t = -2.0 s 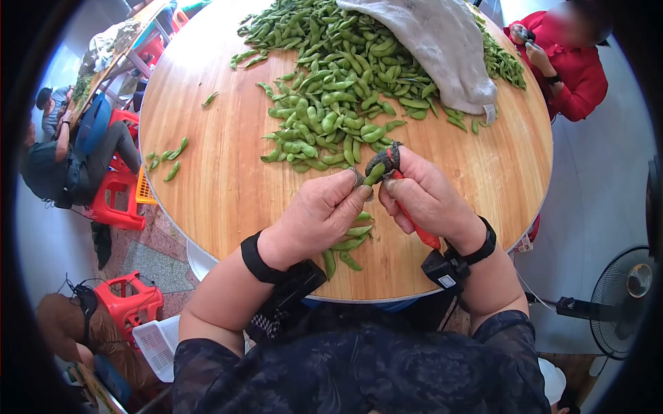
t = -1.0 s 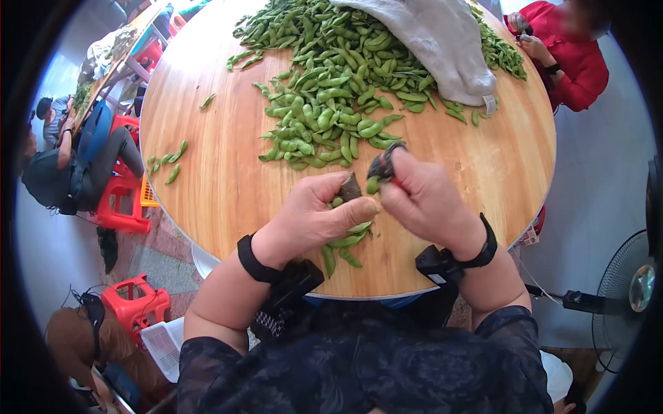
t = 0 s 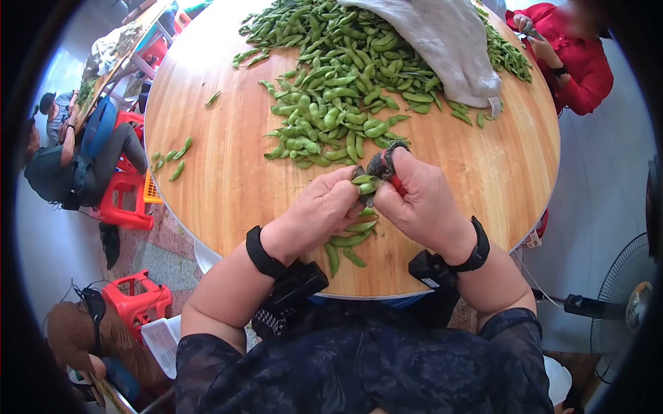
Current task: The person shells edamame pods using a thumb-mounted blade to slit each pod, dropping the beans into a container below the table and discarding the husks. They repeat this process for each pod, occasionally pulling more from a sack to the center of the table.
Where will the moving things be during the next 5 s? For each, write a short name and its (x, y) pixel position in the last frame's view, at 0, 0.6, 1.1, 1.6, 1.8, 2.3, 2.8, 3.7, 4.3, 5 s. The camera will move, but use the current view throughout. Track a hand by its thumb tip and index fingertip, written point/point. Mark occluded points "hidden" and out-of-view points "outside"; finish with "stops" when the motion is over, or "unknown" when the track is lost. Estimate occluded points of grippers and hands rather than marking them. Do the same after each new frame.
red-handled shelling knife: (397, 183) (412, 187) (419, 199) (428, 176) (431, 169) (422, 208) (388, 182) hidden hidden hidden
green edamame pod: (365, 184) (377, 183) (368, 171) (328, 227) (328, 227) hidden hidden hidden hidden hidden
green edamame pod: hidden hidden hidden (385, 139) (398, 141) (367, 162) (377, 181) (358, 191) (349, 184) (342, 214)
left hand: (353, 186)/(371, 192) (380, 192)/(384, 209) (319, 143)/(332, 158) (328, 146)/(345, 157) (349, 159)/(358, 169) (368, 177)/(374, 193) (374, 197)/(360, 196) (378, 203)/(375, 214) (361, 189)/(379, 190) (329, 155)/(343, 159)
right hand: (381, 181)/(389, 180) (391, 185)/(390, 166) (389, 178)/(382, 158) (394, 148)/(395, 132) (401, 133)/(402, 117) (397, 161)/(389, 164) (390, 188)/(387, 176) (378, 202)/(389, 193) (373, 207)/(377, 194) (408, 164)/(416, 148)

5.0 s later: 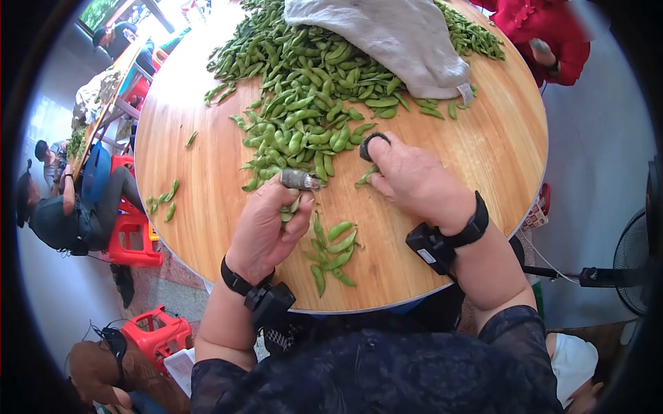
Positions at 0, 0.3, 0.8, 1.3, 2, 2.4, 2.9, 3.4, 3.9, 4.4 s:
red-handled shelling knife: hidden (381, 182) (393, 212) (389, 229) (360, 202) (365, 202) (393, 233) hidden hidden hidden
green edamame pod: (367, 177) (357, 191) (341, 186) (345, 186) (342, 205) (335, 201) (343, 212) (336, 214) (352, 207) (353, 207)
handful of shelled green beans: (290, 209) hidden hidden hidden (306, 219) hidden hidden hidden (287, 210) (290, 208)
left hand: (292, 182)/(306, 183) (320, 192)/(326, 191) (329, 200)/(336, 213) (335, 206)/(333, 216) (337, 213)/(337, 222) (330, 200)/(341, 212) (340, 213)/(353, 223) (333, 214)/(347, 210) (287, 190)/(301, 190) (290, 186)/(303, 186)
right hand: (376, 174)/(381, 157) (366, 192)/(366, 174) (363, 183)/(352, 179) (359, 190)/(344, 189) (347, 206)/(358, 200) (351, 201)/(358, 194) (355, 208)/(348, 207) (344, 224)/(337, 203) (364, 205)/(363, 188) (336, 246)/(330, 237)

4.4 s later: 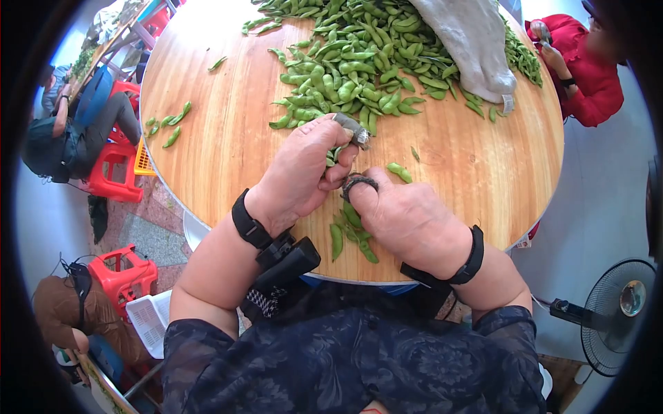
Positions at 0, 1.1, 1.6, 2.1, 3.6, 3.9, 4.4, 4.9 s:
red-handled shelling knife: hidden hidden hidden hidden hidden hidden (406, 181) (417, 212)
green edamame pod: hidden hidden hidden hidden hidden (346, 152) (351, 173) (363, 185)
small bunch of edamame husks: (351, 231) (351, 231) (352, 221) (193, 192) (172, 159) stops
handful of shelled green beans: (334, 155) (285, 315) hidden hidden hidden hidden hidden hidden
left hand: (342, 131)/(355, 135) (316, 293)/(319, 302) (355, 257)/(363, 239) (342, 254)/(358, 236) (306, 216)/(318, 216) (328, 173)/(352, 210) (350, 185)/(365, 200) (360, 205)/(352, 207)
right hand: (369, 209)/(367, 198) (405, 176)/(420, 162) (365, 264)/(389, 200) (217, 180)/(236, 156) (337, 154)/(348, 131) (367, 164)/(380, 157) (395, 184)/(396, 180) (395, 191)/(374, 182)

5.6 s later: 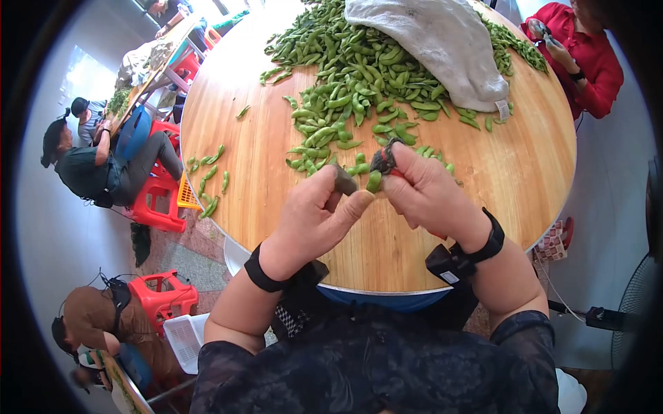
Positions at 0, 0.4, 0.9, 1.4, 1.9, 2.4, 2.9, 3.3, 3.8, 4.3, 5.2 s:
red-handled shelling knife: (402, 180) (428, 218) (409, 200) (399, 175) (407, 171) (415, 166) (423, 162) (407, 184) (418, 208) (419, 214) (419, 215)
green edamame pod: (374, 181) (384, 192) (373, 176) (370, 166) (376, 197) (322, 241) stops
green edamame pod: hidden hidden hidden hidden hidden hidden (394, 149) (370, 158) (376, 176) (380, 181) (371, 171)
left hand: (368, 196)/(353, 196) (376, 178)/(377, 201) (371, 179)/(377, 186) (359, 160)/(368, 175) (368, 180)/(374, 196) (307, 139)/(316, 138) (336, 149)/(344, 159) (360, 170)/(367, 183) (377, 193)/(366, 196) (376, 197)/(362, 193) (360, 166)/(370, 188)
right hand: (382, 182)/(384, 183) (390, 179)/(389, 186) (383, 173)/(390, 176) (379, 171)/(390, 171) (377, 185)/(384, 184) (369, 206)/(372, 200) (393, 136)/(395, 125) (382, 137)/(381, 131) (393, 182)/(385, 181) (390, 181)/(387, 182) (386, 161)/(379, 169)

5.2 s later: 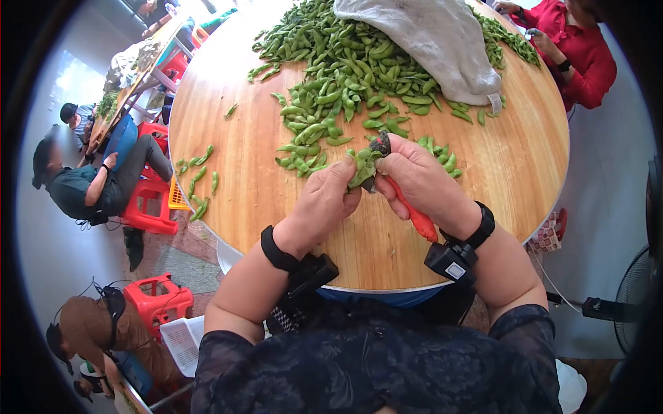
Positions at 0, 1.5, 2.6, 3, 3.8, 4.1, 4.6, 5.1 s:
red-handled shelling knife: (413, 212) (417, 207) (409, 190) (409, 177) (408, 153) (393, 181) (415, 206) (415, 211)
green edamame pod: (363, 168) (367, 169) (367, 166) (360, 192) (370, 224) stops
green edamame pod: hidden hidden hidden hidden (387, 154) (355, 169) (368, 168) (369, 169)
left hand: (352, 163)/(362, 185) (355, 176)/(368, 176) (354, 164)/(358, 174) (359, 192)/(373, 182) (335, 155)/(351, 175) (352, 163)/(368, 181) (361, 186)/(359, 193) (361, 188)/(361, 193)
right hand: (378, 157)/(372, 166) (384, 153)/(384, 164) (378, 173)/(384, 160) (370, 200)/(367, 183) (383, 153)/(382, 132) (375, 177)/(367, 149) (389, 170)/(373, 171) (389, 174)/(376, 174)

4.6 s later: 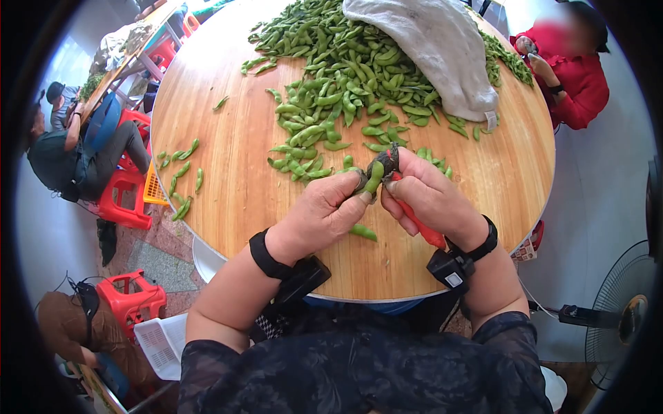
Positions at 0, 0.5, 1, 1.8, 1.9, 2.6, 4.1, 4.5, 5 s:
red-handled shelling knife: (421, 220) (420, 225) (423, 225) (397, 176) (399, 182) (408, 215) hidden (396, 193) hidden
green edamame pod: (374, 178) (374, 179) (381, 179) (373, 171) (367, 172) (370, 170) (357, 187) (371, 179) (372, 225)
handful of shelled green beans: hidden hidden hidden (353, 208) (353, 205) (350, 210) (343, 210) (312, 244) (269, 290)
left hand: (364, 196)/(361, 203) (363, 198)/(363, 203) (370, 187)/(376, 197) (357, 166)/(372, 199) (354, 160)/(372, 191) (359, 170)/(371, 193) (350, 186)/(360, 185) (359, 185)/(368, 182) (286, 272)/(303, 270)
right hand: (396, 182)/(380, 182) (395, 186)/(383, 185) (391, 176)/(380, 179) (385, 175)/(389, 174) (378, 177)/(389, 174) (384, 173)/(384, 176) (371, 194)/(371, 181) (373, 187)/(383, 179) (376, 224)/(388, 212)

